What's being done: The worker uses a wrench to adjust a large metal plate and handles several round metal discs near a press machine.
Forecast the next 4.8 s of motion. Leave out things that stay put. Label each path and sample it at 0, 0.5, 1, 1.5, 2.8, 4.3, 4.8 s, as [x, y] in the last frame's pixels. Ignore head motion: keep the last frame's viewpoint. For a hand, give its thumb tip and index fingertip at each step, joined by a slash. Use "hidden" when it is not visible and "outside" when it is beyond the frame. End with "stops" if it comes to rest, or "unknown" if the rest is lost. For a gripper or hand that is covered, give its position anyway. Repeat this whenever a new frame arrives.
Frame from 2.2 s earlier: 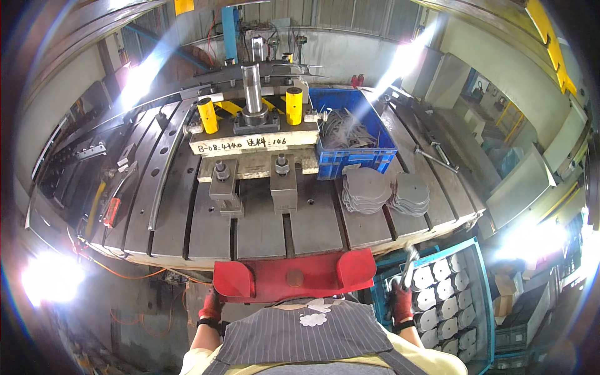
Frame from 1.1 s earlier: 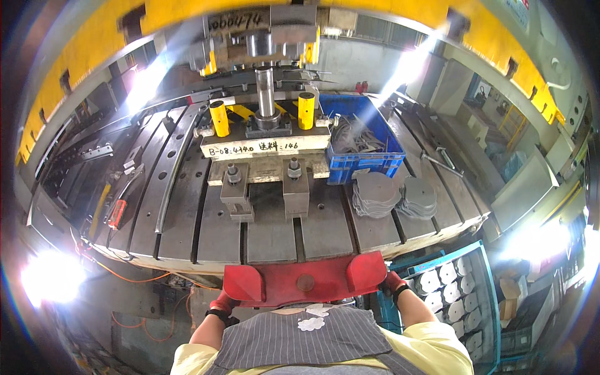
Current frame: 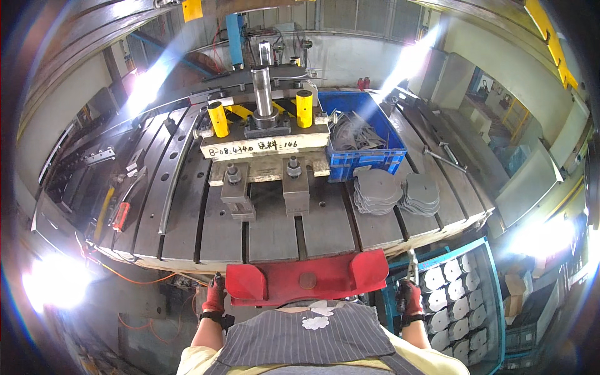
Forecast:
long metal wrench-like gripping tool: [412, 269] [368, 128] [310, 79] [341, 77] [420, 257] hidden [411, 270]
left hand: [217, 277]/[222, 275] [230, 273]/[230, 270] [231, 272]/[232, 278] [231, 273]/[233, 277] [222, 290]/[226, 284] [250, 280]/[248, 275] [226, 277]/[231, 278]
right hand: [405, 281]/[403, 283] [382, 158]/[377, 157] [310, 82]/[308, 86] [359, 93]/[351, 94] [410, 276]/[407, 276] [383, 274]/[383, 275] [397, 273]/[396, 269]

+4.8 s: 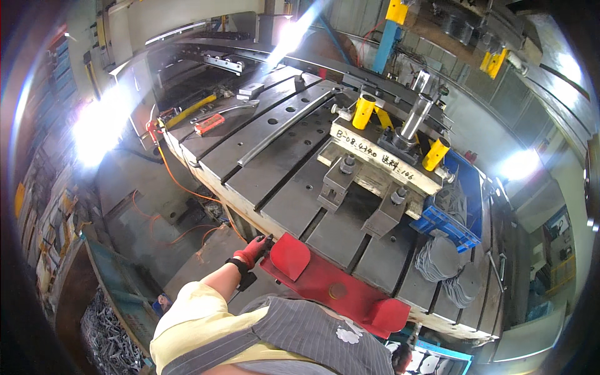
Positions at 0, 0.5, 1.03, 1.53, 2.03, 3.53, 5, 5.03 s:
long metal wrench-like gripping tool: [412, 339] [484, 276] [465, 137] [475, 129] [488, 248] hidden [413, 337] [417, 339]
left hand: [270, 240]/[272, 243] [282, 240]/[282, 242] stops
right hand: [400, 334]/[401, 330] [460, 314]/[458, 304] [460, 153]/[458, 149] [479, 141]/[474, 143] [482, 279]/[479, 279] [382, 325]/[380, 328] [402, 340]/[397, 343] [405, 343]/[401, 346]

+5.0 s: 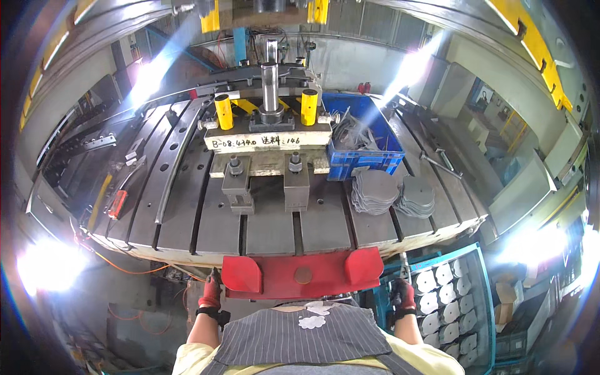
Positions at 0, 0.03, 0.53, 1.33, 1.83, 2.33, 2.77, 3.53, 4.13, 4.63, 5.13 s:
long metal wrench-like gripping tool: [405, 269] [409, 268] [402, 165] [337, 77] [412, 152] [415, 211] [398, 279] [448, 224] [439, 199] [434, 193] [434, 193]
left hand: [215, 272]/[221, 272] [215, 271]/[221, 271] [227, 265]/[227, 264] [227, 267]/[225, 267] [224, 265]/[225, 265] [222, 266]/[225, 264] [232, 292]/[233, 283] [205, 272]/[203, 266] [246, 255]/[239, 243] [246, 262]/[239, 251] [249, 269]/[237, 258]
right hand: [396, 277]/[395, 283] [401, 278]/[399, 283] [407, 196]/[402, 194] [344, 82]/[337, 83] [424, 186]/[420, 186] [425, 228]/[421, 232] [390, 291]/[388, 293] [439, 233]/[438, 236] [441, 210]/[442, 210] [434, 160]/[433, 155] [324, 91]/[326, 80]

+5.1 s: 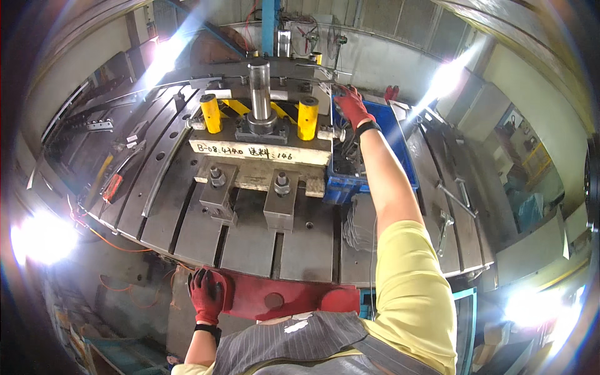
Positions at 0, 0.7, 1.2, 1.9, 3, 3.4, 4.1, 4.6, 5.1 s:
bunch of round metal discs: [363, 223] [363, 223] [363, 223] [363, 223] [363, 223] [363, 223] [369, 214] [365, 212] [374, 227]
left hand: [219, 285]/[209, 272] [222, 284]/[211, 271] [222, 284]/[212, 271] [222, 284]/[211, 271] [223, 286]/[212, 270] [302, 267]/[304, 244] [349, 213]/[338, 204] [341, 222]/[341, 207] [358, 219]/[357, 213]
right hand: [336, 98]/[341, 85] [331, 92]/[330, 79] [333, 97]/[335, 81] [342, 100]/[347, 82] [399, 281]/[397, 278] [380, 291]/[385, 284] [382, 225]/[402, 217] [378, 230]/[393, 226] [389, 245]/[392, 238]

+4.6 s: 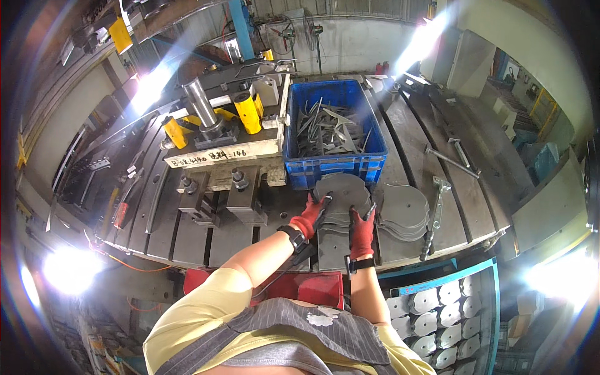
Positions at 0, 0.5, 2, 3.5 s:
bunch of round metal discs: [342, 195] [346, 209] [350, 217] [341, 209]
left hand: [325, 209]/[323, 195] [330, 203]/[332, 197] [335, 212]/[350, 214] [331, 212]/[342, 212]
right hand: [353, 211]/[374, 206] [360, 226]/[367, 218] [344, 196]/[360, 183] [347, 203]/[366, 187]

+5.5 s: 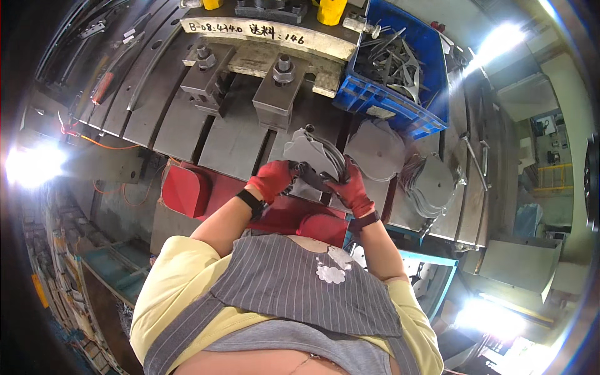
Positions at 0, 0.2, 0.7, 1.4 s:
bunch of round metal discs: [314, 157] [315, 161] [311, 169] [309, 171]
left hand: [293, 169]/[287, 170] [297, 176]/[287, 176] [280, 156]/[274, 136] [289, 150]/[289, 135]
right hand: [325, 182]/[337, 154] [323, 184]/[332, 158] [317, 193]/[326, 164] [312, 197]/[322, 169]

